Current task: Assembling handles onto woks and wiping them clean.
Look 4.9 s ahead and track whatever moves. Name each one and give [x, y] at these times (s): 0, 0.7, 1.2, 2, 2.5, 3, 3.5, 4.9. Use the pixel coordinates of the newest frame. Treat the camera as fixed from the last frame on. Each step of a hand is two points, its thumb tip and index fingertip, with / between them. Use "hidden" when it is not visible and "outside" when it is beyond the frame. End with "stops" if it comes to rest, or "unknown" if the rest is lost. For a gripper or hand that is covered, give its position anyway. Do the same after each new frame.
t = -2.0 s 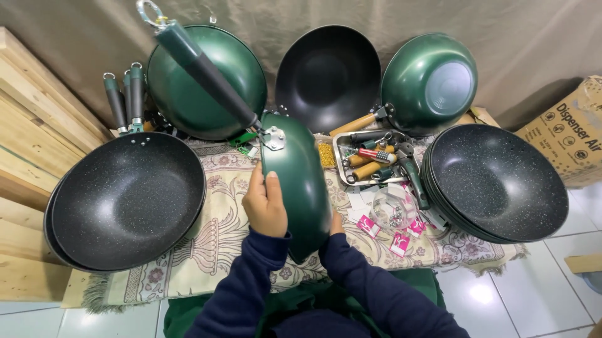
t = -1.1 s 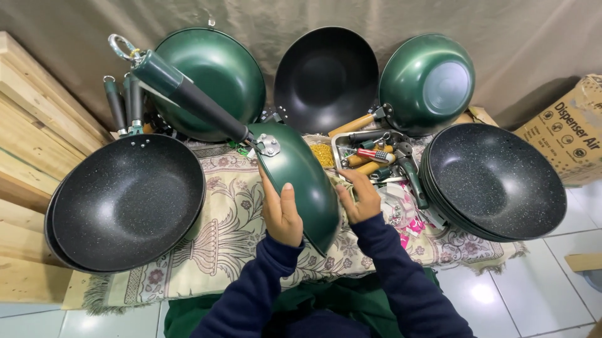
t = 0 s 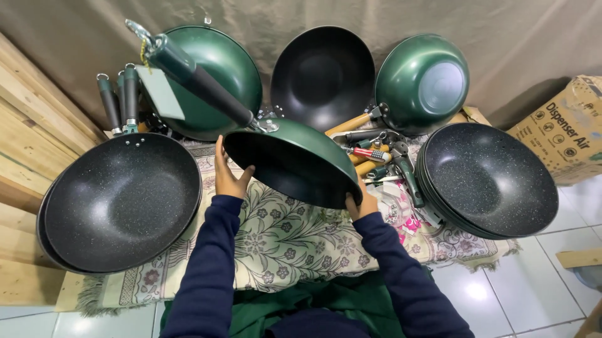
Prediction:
green wok with long black handle: [293, 164] [278, 155] [191, 163] [111, 202] [119, 207] [126, 202] stops
speckled green wok without handle: [491, 179] [491, 179] [491, 179] [491, 179] [491, 179] [491, 179] [491, 179] [486, 135]
left hand: [254, 168]/[220, 136] [235, 186]/[193, 166] [131, 216]/[72, 201] [41, 254]/[4, 222] [44, 251]/[50, 217] [190, 190]/[183, 174] [353, 174]/[356, 162] [433, 167]/[421, 176]
right hand: [345, 196]/[353, 170] [340, 182]/[344, 190] [270, 186]/[274, 185] [185, 213]/[187, 176] [178, 222]/[200, 184] [259, 212]/[258, 194] [442, 171]/[445, 162] [543, 198]/[560, 195]

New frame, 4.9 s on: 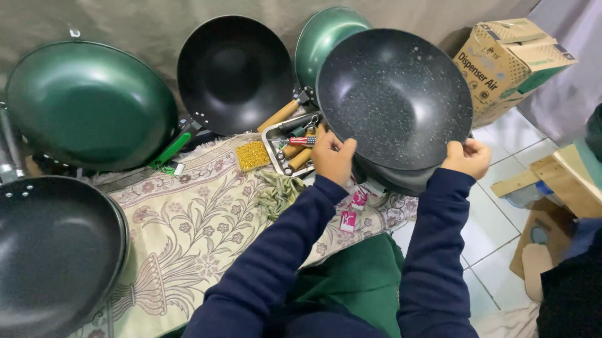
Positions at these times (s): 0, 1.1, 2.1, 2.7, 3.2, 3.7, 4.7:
speckled green wok without handle: [394, 100] [229, 218] [224, 216] [226, 213] [221, 216] stops
left hand: [351, 143]/[343, 155] [168, 251]/[162, 260] [202, 193]/[176, 167] [201, 190]/[183, 161] [218, 181]/[202, 155] [280, 170]/[279, 169] [298, 168]/[295, 159]
right hand: [456, 146]/[468, 140] [291, 189]/[295, 186] [281, 183]/[281, 170] [287, 189]/[285, 173] [285, 192]/[284, 180] [283, 191]/[283, 182] [318, 128]/[318, 124]

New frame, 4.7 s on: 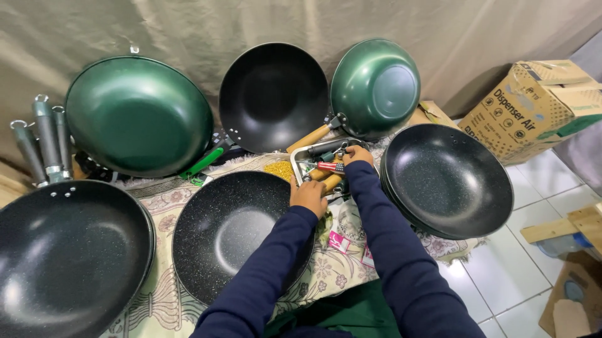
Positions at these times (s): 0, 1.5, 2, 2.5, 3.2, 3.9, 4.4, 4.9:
speckled green wok without handle: [244, 237] [244, 237] [244, 237] [248, 235] [225, 230] [239, 240] [235, 244] [233, 244]
metal handle bracket: hidden [297, 194] [291, 202] [306, 200] [308, 174] [283, 168] [266, 207] [242, 220]
left hand: [325, 198]/[323, 187] [290, 208]/[288, 202] [283, 211]/[281, 206] [322, 243]/[301, 218] [276, 242]/[273, 230] [226, 229]/[225, 240] [224, 224]/[221, 238] [215, 224]/[216, 238]
right hand: [347, 156]/[348, 152] [306, 184]/[309, 173] [293, 206]/[294, 198] [310, 204]/[312, 197] [296, 180]/[298, 172] [284, 166]/[278, 166] [258, 206]/[258, 206] [239, 216]/[243, 216]

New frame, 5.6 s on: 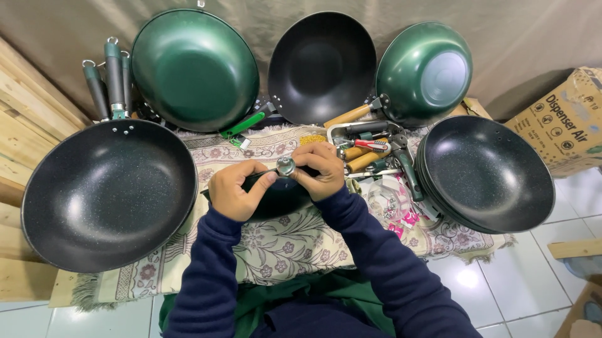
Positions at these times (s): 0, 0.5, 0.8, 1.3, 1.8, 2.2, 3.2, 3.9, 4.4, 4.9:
metal handle bracket: [285, 169] [285, 175] [284, 175] [285, 175] [285, 175] [285, 176] [287, 177] stops
left hand: [272, 173]/[266, 180] [275, 191]/[266, 181] [275, 192]/[266, 181] [275, 192]/[266, 181] [270, 191]/[265, 184] [272, 189]/[264, 182] [274, 188]/[265, 183] [274, 189]/[265, 185] [274, 190]/[271, 185] [275, 182]/[272, 180]
right hand: [282, 166]/[291, 167] [283, 169]/[291, 169] [283, 170]/[291, 170] [282, 171]/[291, 171] [282, 171]/[290, 171] [283, 171]/[290, 171] [293, 189]/[292, 164] stops

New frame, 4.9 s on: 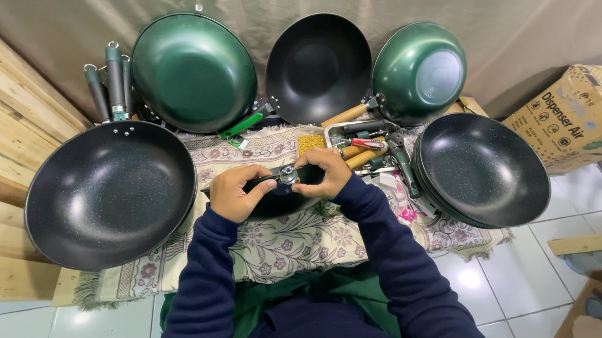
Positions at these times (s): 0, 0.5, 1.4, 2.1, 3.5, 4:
speckled green wok without handle: [278, 192] [279, 192] [281, 185] [281, 177] stops
metal handle bracket: [287, 177] [287, 177] [279, 176] [273, 174] [274, 169] [276, 169]
right hand: [291, 188]/[294, 172] [290, 189]/[295, 173] [350, 147]/[354, 139] [371, 205]/[371, 196] [363, 208]/[362, 201] [365, 205]/[364, 199]

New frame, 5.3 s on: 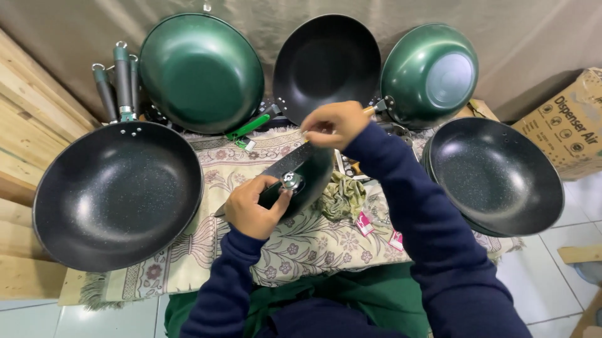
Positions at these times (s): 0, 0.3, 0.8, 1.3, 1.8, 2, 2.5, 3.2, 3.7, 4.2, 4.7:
speckled green wok without handle: [287, 185] [282, 191] [278, 191] [276, 190] [277, 189] [282, 185] [289, 179] [287, 165] stops
metal handle bracket: [292, 182] [292, 186] [292, 188] [294, 189] [296, 188] [296, 185] [299, 184] [287, 170] [286, 172] [284, 175] [287, 177]
left hand: [289, 190]/[277, 195] [288, 194]/[278, 197] [289, 194]/[277, 198] [288, 198]/[279, 200] [290, 193]/[281, 199] [292, 195]/[282, 197] [296, 194]/[285, 208] [289, 177]/[278, 202] [289, 177]/[280, 203] [286, 180]/[277, 206] [288, 182]/[277, 207]
right hand: [306, 136]/[306, 131] [292, 178]/[288, 178] [289, 187]/[291, 192] [288, 183]/[294, 189] [316, 192]/[306, 191] [300, 192]/[296, 185] [303, 179]/[295, 177] [369, 194]/[368, 191] [378, 199]/[377, 198] [383, 196]/[383, 197] [323, 185]/[324, 182]

